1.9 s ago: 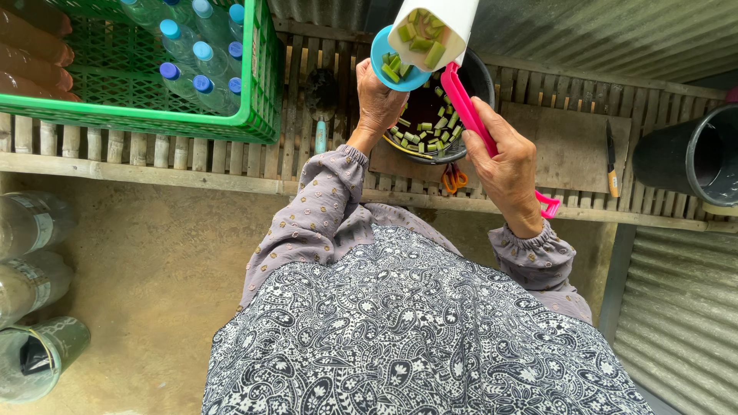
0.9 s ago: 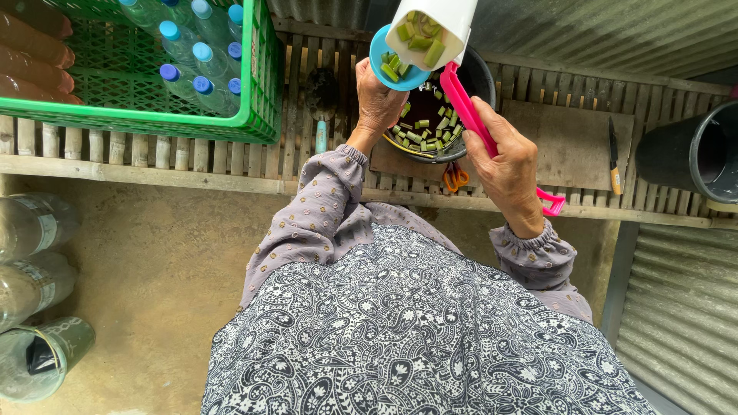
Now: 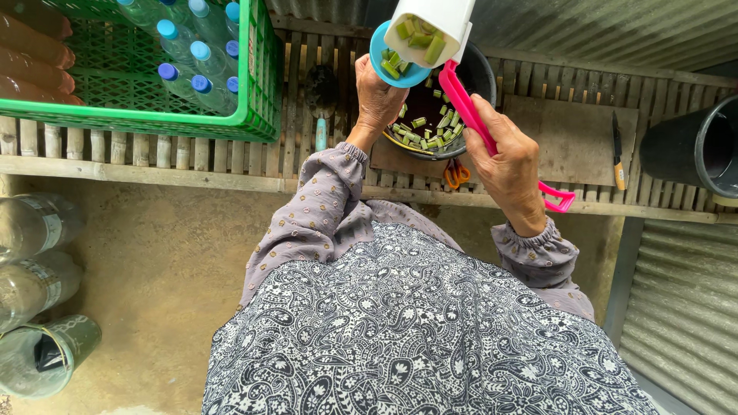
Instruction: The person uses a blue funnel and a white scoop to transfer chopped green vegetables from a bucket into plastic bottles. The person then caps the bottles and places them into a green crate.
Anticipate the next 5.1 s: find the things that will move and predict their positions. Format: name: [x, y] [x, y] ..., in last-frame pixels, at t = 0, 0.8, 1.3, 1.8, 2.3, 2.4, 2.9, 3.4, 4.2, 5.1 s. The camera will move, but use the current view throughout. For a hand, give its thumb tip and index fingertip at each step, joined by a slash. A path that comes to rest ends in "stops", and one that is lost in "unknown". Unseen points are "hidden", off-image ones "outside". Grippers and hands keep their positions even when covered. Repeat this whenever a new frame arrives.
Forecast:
white scoop with pink handle: [443, 50] [445, 51] [443, 52] [466, 47] [426, 109] [426, 108] [427, 109] [479, 77] [443, 45] [445, 48]
left hand: [415, 72]/[408, 69] [418, 70]/[410, 63] [415, 75]/[407, 68] [411, 75]/[403, 59] [403, 83]/[389, 67] [402, 82]/[383, 64] [403, 82]/[387, 65] [411, 79]/[406, 66] [415, 70]/[408, 70] [414, 71]/[407, 64]
right hand: [467, 128]/[475, 95] [469, 128]/[479, 94] [467, 129]/[475, 95] [483, 124]/[487, 93] [436, 133]/[434, 124] [434, 134]/[434, 130] [435, 132]/[433, 122] [492, 137]/[492, 117] [465, 127]/[475, 92] [467, 127]/[478, 91]

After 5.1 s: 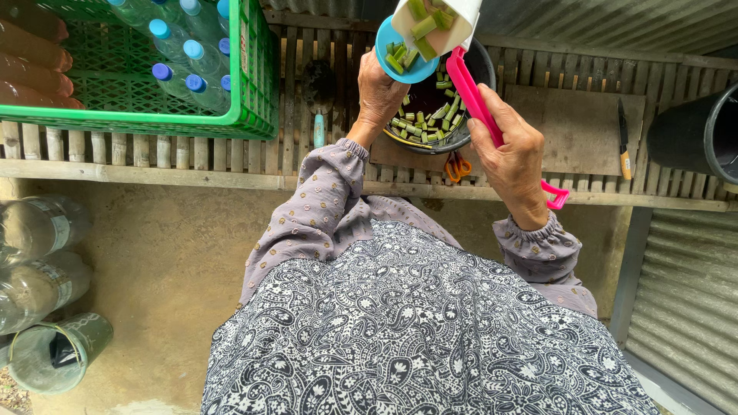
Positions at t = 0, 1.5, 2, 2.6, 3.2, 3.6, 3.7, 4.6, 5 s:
white scoop with pink handle: [449, 41] [444, 43] [445, 44] [444, 46] [444, 47] [445, 46] [459, 42] [453, 95] [494, 53]
right hand: [471, 121]/[483, 85] [468, 122]/[479, 86] [469, 121]/[480, 86] [469, 120]/[478, 87] [469, 121]/[478, 90] [468, 120]/[478, 86] [475, 120]/[485, 85] [468, 136]/[469, 119] [512, 128]/[514, 98]

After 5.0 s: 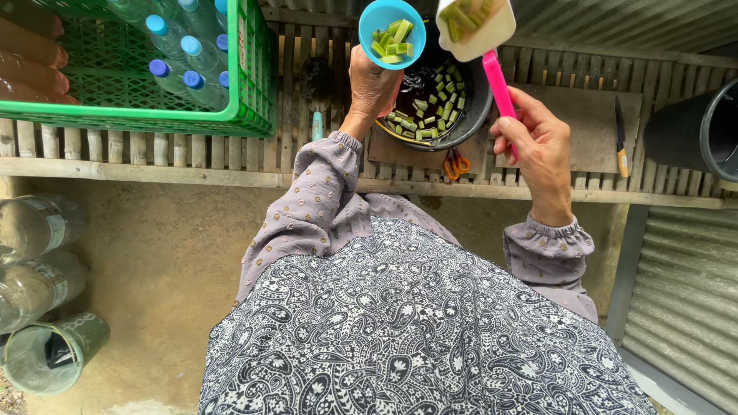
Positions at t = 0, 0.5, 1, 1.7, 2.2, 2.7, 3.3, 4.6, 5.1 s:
white scoop with pink handle: [484, 44] [443, 34] [440, 35] [442, 38] [443, 41] [443, 42] [442, 40] [444, 40] [470, 40]
left hand: [404, 57]/[400, 48] [422, 56]/[408, 44] [425, 62]/[407, 47] [424, 64]/[405, 47] stops
right hand: [503, 119]/[505, 89] [467, 115]/[477, 77] [464, 114]/[474, 76] [471, 118]/[479, 81] [471, 121]/[479, 84] [470, 120]/[479, 84] [469, 117]/[478, 82] [471, 117]/[477, 83] [480, 121]/[487, 91]

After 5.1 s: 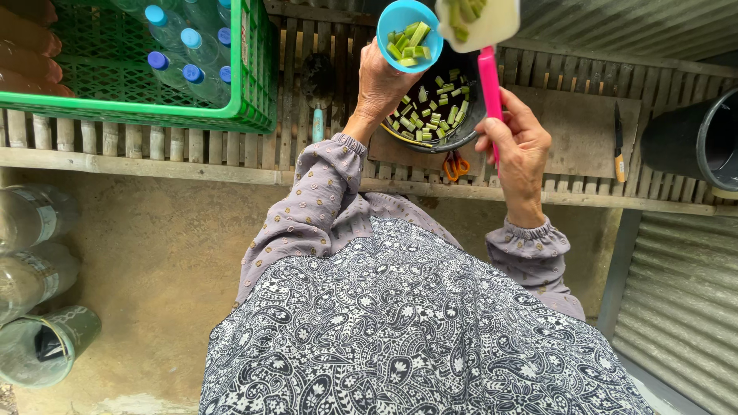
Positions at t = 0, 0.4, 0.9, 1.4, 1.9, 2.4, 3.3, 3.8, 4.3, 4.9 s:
blue funnel: [409, 36] [403, 48] [402, 50] [402, 57] [409, 64] [430, 101] [420, 126] [481, 159] [440, 159] [439, 146]
white scoop with pink handle: [483, 37] [435, 86] [404, 113] stops
plastic bottle of reddish liquid: hidden hidden hidden hidden hidden [377, 106] [383, 111] [346, 105] [365, 106] [361, 93]
left hand: [430, 64]/[413, 41] [422, 74]/[409, 56] [415, 74]/[412, 62] [414, 79]/[408, 68] [418, 89]/[408, 73] [397, 86]/[389, 85] [400, 94]/[392, 91] [340, 77]/[331, 74] [352, 76]/[341, 79] [347, 68]/[335, 68]
right hand: [490, 120]/[498, 89] [438, 127]/[440, 110] [444, 105]/[449, 87] [406, 95]/[409, 80] [410, 103]/[413, 90] [431, 118]/[435, 117] [425, 135]/[422, 136] [486, 170]/[492, 162] [448, 166]/[450, 157] [455, 129]/[457, 124]

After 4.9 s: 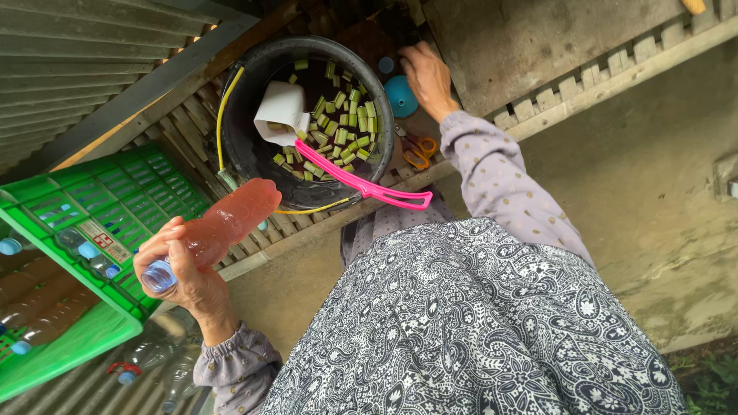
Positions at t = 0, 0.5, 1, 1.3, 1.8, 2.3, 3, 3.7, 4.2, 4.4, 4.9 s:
plastic bottle of reddish liquid: [219, 227] [226, 253] [238, 232] [240, 224] [254, 189] [251, 187] [242, 191] [241, 188] [223, 213] [230, 212] [124, 364]
light blue bottle cap: [386, 65] [393, 36] [271, 182] [258, 185] [254, 176] [258, 160] [241, 173] [229, 174] [225, 176] [233, 175] [101, 335]
left hand: [175, 241]/[172, 244] [200, 253]/[197, 258] [269, 195]/[250, 193] [279, 176]/[253, 170] [300, 157]/[250, 143] [298, 161]/[252, 142] [292, 167]/[245, 145] [291, 167]/[238, 146] [298, 164]/[242, 151] [297, 167]/[246, 154] [209, 277]/[156, 273]
right hand: [402, 62]/[401, 52] [376, 47]/[376, 24] [263, 228]/[230, 216] [251, 229]/[220, 227] [243, 217]/[210, 212] [247, 197]/[223, 184] [234, 208]/[203, 195] [230, 204]/[186, 188] [224, 206]/[193, 188] [232, 205]/[203, 186] [113, 354]/[81, 357]

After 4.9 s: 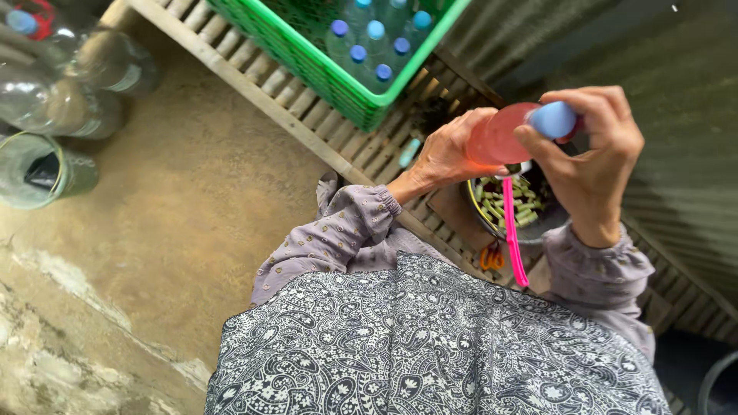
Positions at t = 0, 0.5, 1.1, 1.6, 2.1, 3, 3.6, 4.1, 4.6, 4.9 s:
plastic bottle of reddish liquid: [505, 134] outside outside outside outside outside outside stops
light blue bottle cap: [555, 120] outside outside outside outside outside outside stops
left hand: [502, 172]/[496, 112] [380, 16]/outside outside outside outside outside outside outside outside outside
right hand: [527, 127]/[550, 105] outside outside outside outside outside outside outside outside outside

